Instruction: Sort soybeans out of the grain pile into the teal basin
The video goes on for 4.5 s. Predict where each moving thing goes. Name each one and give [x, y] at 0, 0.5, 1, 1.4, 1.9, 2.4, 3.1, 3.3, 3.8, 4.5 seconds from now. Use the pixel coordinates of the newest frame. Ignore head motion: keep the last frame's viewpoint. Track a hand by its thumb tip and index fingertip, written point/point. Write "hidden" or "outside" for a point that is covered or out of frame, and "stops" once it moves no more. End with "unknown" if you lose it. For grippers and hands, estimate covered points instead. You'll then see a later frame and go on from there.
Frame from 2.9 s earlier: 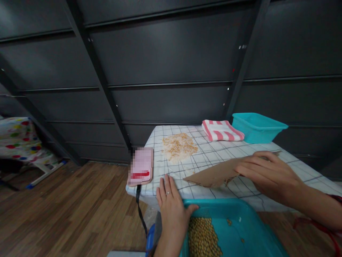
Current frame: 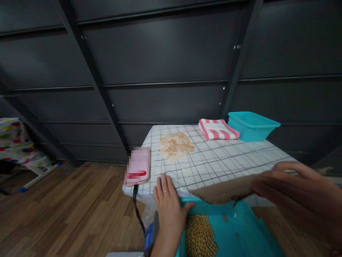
brown cardboard sheet: [238, 188] [208, 165] [201, 139] [210, 140] [201, 153] [191, 145] [188, 136] [188, 131] [188, 123] [172, 143]
right hand: [264, 192]/[244, 194] [219, 174]/[211, 171] [215, 135]/[206, 137] [225, 138]/[216, 141] [217, 159]/[209, 159] [203, 142]/[199, 143] [200, 130]/[197, 134] [199, 125]/[194, 128] [195, 117]/[191, 119] [178, 138]/[176, 140]

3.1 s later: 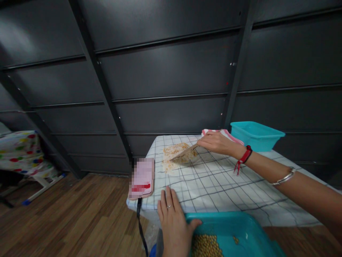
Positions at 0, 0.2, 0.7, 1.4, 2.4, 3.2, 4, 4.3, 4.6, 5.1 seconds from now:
brown cardboard sheet: [191, 148] [191, 143] [191, 135] [176, 156] [180, 162] [185, 162] [184, 164] [187, 166] [189, 168] [190, 168]
right hand: [202, 143]/[200, 146] [201, 137]/[197, 140] [197, 130]/[193, 132] [181, 150]/[180, 152] [189, 157]/[187, 159] [194, 158]/[190, 159] [194, 160]/[190, 162] [197, 162]/[193, 164] [201, 163]/[197, 166] [201, 162]/[197, 165]

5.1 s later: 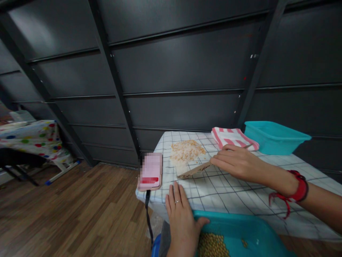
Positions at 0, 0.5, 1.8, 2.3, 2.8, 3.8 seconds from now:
brown cardboard sheet: [205, 166] [206, 168] [222, 176] [247, 205] [252, 179] [237, 155]
right hand: [218, 160]/[212, 163] [221, 163]/[214, 165] [239, 172]/[229, 175] [272, 205]/[281, 216] [282, 173]/[261, 172] [245, 148]/[236, 148]

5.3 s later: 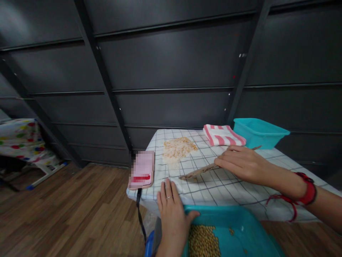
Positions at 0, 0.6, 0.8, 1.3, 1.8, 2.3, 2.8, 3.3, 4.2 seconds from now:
brown cardboard sheet: [211, 167] [240, 194] [237, 168] [217, 134] [213, 139] [207, 141] [203, 148] stops
right hand: [223, 162]/[216, 164] [266, 182]/[261, 191] [263, 164]/[245, 166] [223, 128]/[215, 126] [215, 133]/[208, 130] [214, 138]/[205, 137] [211, 143]/[201, 144] [214, 143]/[203, 144] [215, 145]/[206, 146]

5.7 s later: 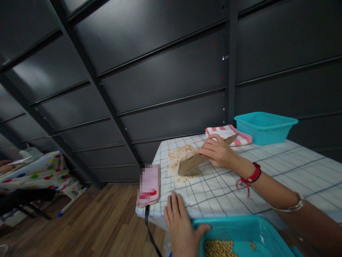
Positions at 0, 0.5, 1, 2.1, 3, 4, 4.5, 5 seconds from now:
brown cardboard sheet: [199, 159] [205, 161] [206, 160] [217, 164] [231, 192] [210, 173] [210, 180] [212, 191]
right hand: [207, 151]/[198, 154] [208, 151]/[203, 153] [210, 153]/[205, 155] [226, 157]/[219, 160] [247, 183]/[237, 192] [213, 167]/[207, 167] [218, 173]/[207, 175] [225, 185]/[215, 189]

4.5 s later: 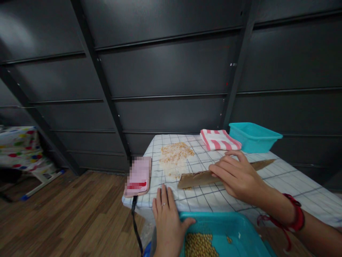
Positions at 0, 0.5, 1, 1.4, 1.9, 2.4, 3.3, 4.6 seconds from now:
brown cardboard sheet: [212, 176] [214, 186] [225, 196] [228, 195] [229, 193] [231, 194] [226, 181] [231, 180]
right hand: [221, 170]/[209, 171] [228, 182]/[216, 185] [242, 193]/[228, 195] [247, 192]/[233, 194] [247, 190]/[233, 193] [249, 192]/[235, 196] [237, 175]/[229, 179] [243, 175]/[236, 179]

